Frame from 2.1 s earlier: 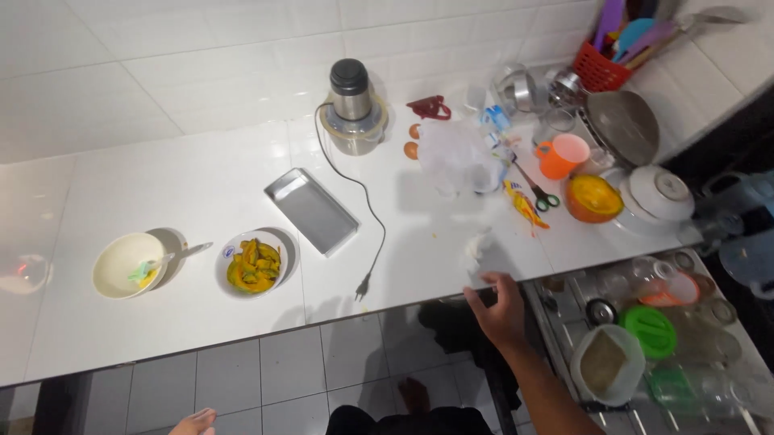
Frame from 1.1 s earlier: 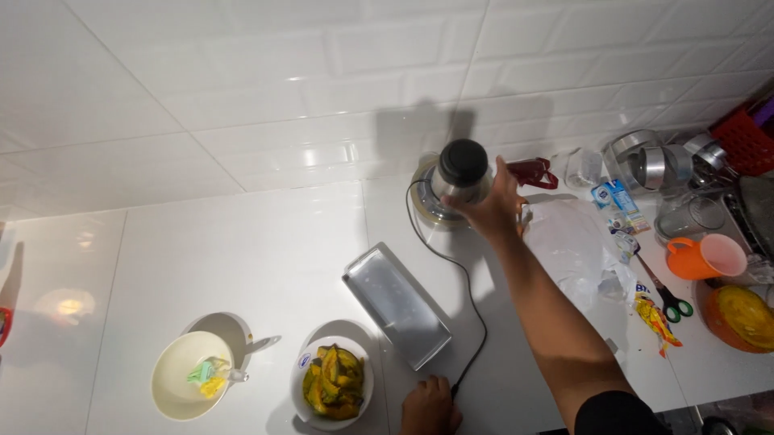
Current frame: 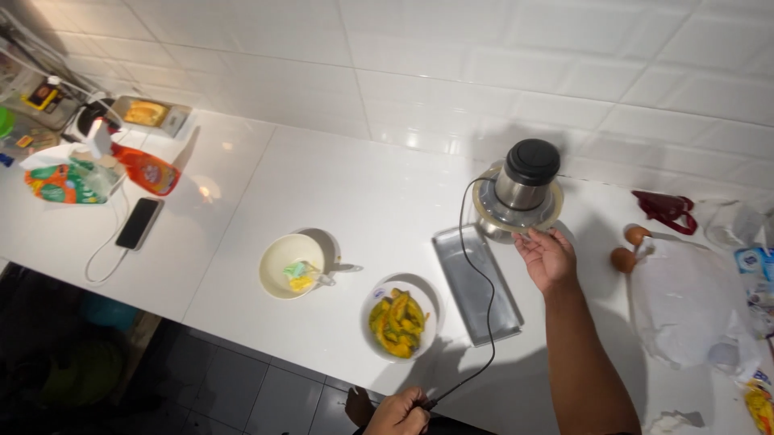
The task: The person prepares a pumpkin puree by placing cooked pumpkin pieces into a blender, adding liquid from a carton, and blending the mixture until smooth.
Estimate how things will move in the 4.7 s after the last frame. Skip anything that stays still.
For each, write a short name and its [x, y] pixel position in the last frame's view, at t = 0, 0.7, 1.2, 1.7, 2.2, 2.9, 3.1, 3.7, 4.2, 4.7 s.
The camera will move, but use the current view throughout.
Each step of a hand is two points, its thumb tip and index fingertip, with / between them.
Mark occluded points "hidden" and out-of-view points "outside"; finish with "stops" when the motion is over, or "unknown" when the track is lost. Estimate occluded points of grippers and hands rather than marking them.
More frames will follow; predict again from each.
steel and black chopper motor: [527, 174] [302, 139] [216, 188] [160, 179] [170, 157] [252, 144] [256, 150] [264, 149] stops
steel chopper bowl: [510, 217] [294, 190] [190, 201] [174, 210] stops
clear lid with yellow rim: [518, 199] [292, 168] [190, 193] [182, 196] [182, 196] [182, 196] [182, 196] [190, 195] [189, 174] [302, 176]
black chopper power cord with plug: [492, 326] [116, 287] [181, 249] [114, 250] [119, 236] [136, 174] [160, 176] [208, 187] stops
left hand: [424, 408]/[419, 415] [73, 372]/[64, 390] [78, 303]/[101, 295] [118, 200]/[133, 194] [121, 201]/[130, 190] [107, 198]/[111, 218] [134, 189]/[138, 209] [144, 157]/[161, 158] [89, 128]/[126, 127] [149, 201]/[149, 204]
right hand: [529, 232]/[538, 228] [304, 190]/[307, 186] [178, 220]/[200, 210] [77, 178]/[128, 133] [91, 149]/[116, 111] [201, 136]/[227, 113] [203, 143]/[229, 120] [159, 203]/[194, 212] [161, 200]/[167, 192] [265, 182]/[263, 182]

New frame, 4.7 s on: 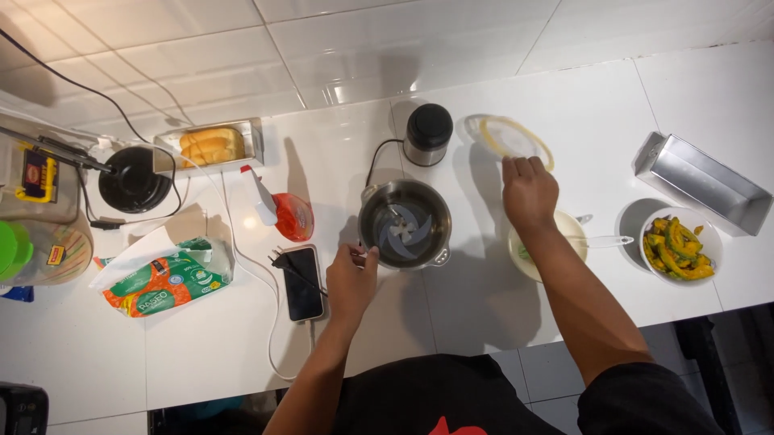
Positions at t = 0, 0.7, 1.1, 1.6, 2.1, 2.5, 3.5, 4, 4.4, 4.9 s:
clear lid with yellow rim: [513, 143] [495, 158] stops
white bowl with blue logo: [680, 245] [681, 243] [677, 243] [700, 243] [486, 238] [430, 242] [424, 235] [664, 272] [639, 292] [624, 276]
cooked pumpkin pieces: [677, 248] [676, 243] [673, 246] [697, 244] [491, 233] [439, 236] [401, 266] stops
black chopper power cord with plug: [368, 181] [368, 181] [368, 181] [368, 181] [368, 181] [368, 181] [368, 181] [368, 181] [368, 217] [367, 216]
left hand: [372, 250]/[363, 253] [368, 323]/[372, 323] [351, 317]/[355, 319] [340, 327]/[346, 324] [346, 290]/[340, 281] [350, 284]/[349, 274] [346, 298]/[345, 288] [345, 298]/[347, 300] [306, 300]/[298, 303] [299, 280]/[296, 288]
right hand: [509, 164]/[507, 166] [734, 261]/outside [666, 276]/[689, 262] [690, 291]/[722, 259] [516, 269]/[520, 229] [456, 267]/[455, 225] [454, 273]/[455, 240] [628, 324]/[670, 308] [621, 335]/[644, 317] [612, 314]/[639, 306]

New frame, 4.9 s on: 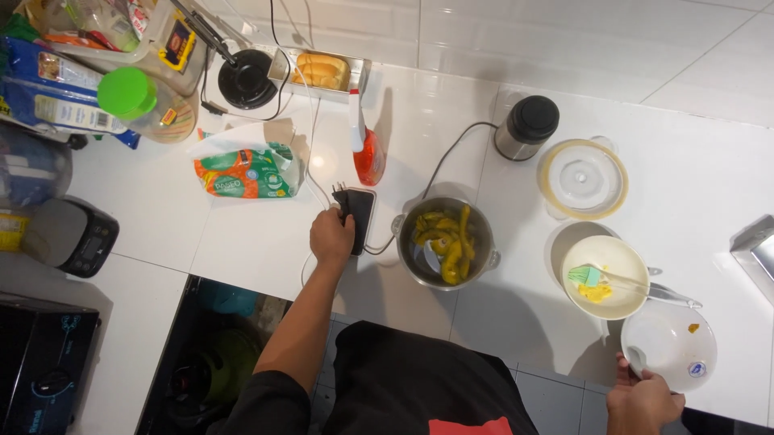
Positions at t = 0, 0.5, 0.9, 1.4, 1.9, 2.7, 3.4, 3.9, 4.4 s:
white bowl with blue logo: [668, 346] [662, 323] stops
black chopper power cord with plug: [427, 190] [422, 186] [406, 49] [360, 104] [283, 14] [396, 17] [429, 11] [454, 6] outside
black smartphone: [357, 219] [357, 219] [357, 219] [357, 219] [357, 219] [357, 219] [351, 212] [311, 195] [178, 175]
green and orange tissue pack: [247, 167] [247, 167] [247, 167] [247, 167] [247, 167] [247, 167] [247, 167] [245, 154] [107, 171]
left hand: [348, 217]/[343, 223] [334, 188]/[330, 185] outside [217, 25]/[217, 21] outside outside [348, 239]/[324, 186] [299, 220]/[279, 188] [186, 192]/[151, 177]
right hand: [639, 376]/[673, 381] [544, 317]/[581, 302] [461, 256]/[516, 232] outside outside outside unknown

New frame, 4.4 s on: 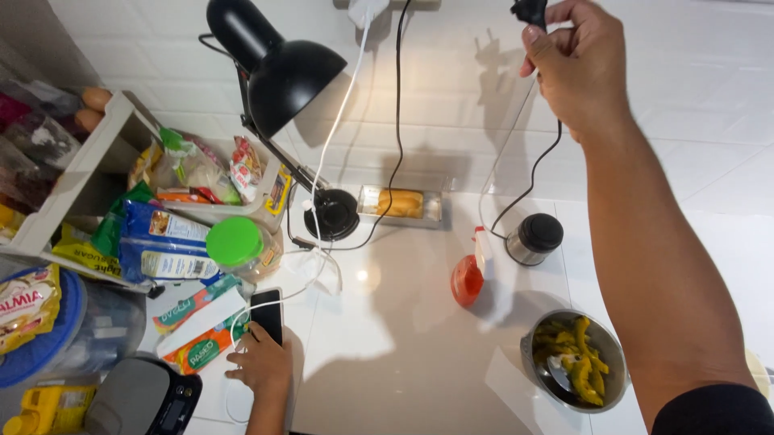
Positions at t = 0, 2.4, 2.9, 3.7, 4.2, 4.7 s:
steel chopper bowl: [577, 360] [577, 360] [577, 360] [577, 360] [546, 351] [531, 354]
black chopper power cord with plug: [554, 143] hidden hidden [481, 167] stops
red spray bottle: [470, 274] [470, 274] [470, 274] [470, 274] [460, 262] [413, 259]
black lamp cord with plug: [400, 145] [387, 294] [388, 296] [425, 339] stops
left hand: [285, 337]/[248, 325] [361, 331]/[355, 354] [362, 332]/[357, 356] [401, 320]/[383, 300] [474, 276]/[455, 272] [428, 283]/[391, 270]

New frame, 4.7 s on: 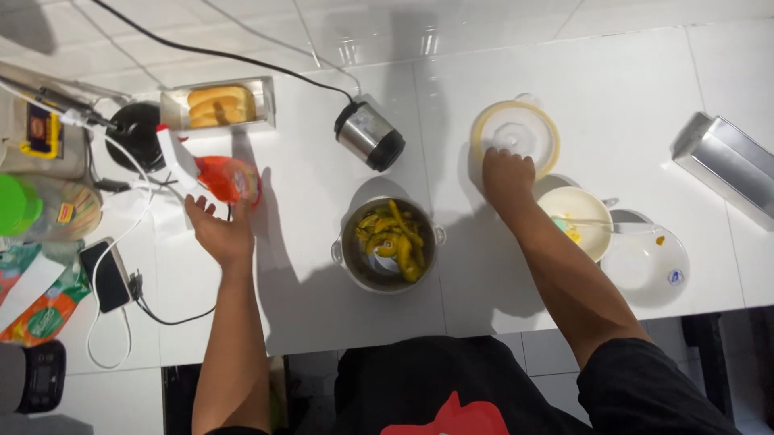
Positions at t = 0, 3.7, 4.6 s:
yellow margarine sachet: hidden outside [770, 321]
right hand: [491, 182]/[497, 168] outside [745, 309]/[741, 297]

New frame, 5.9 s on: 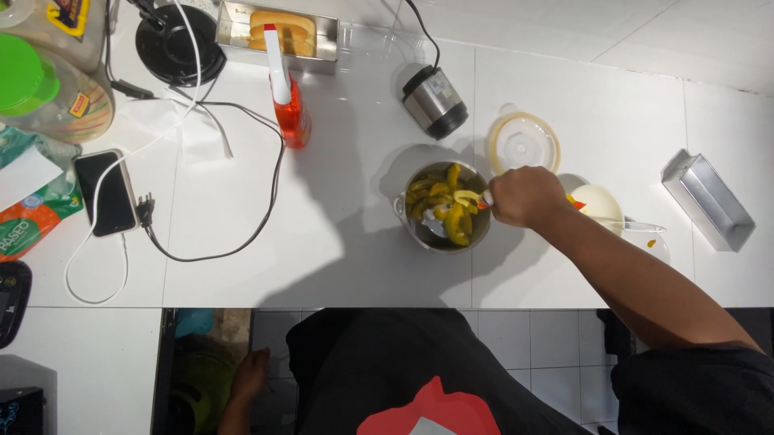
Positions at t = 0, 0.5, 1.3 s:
left hand: [266, 347]/[268, 350] [268, 355]/[273, 369] [267, 367]/[269, 375]
right hand: [508, 204]/[517, 208] [497, 207]/[514, 211] [480, 207]/[513, 218]

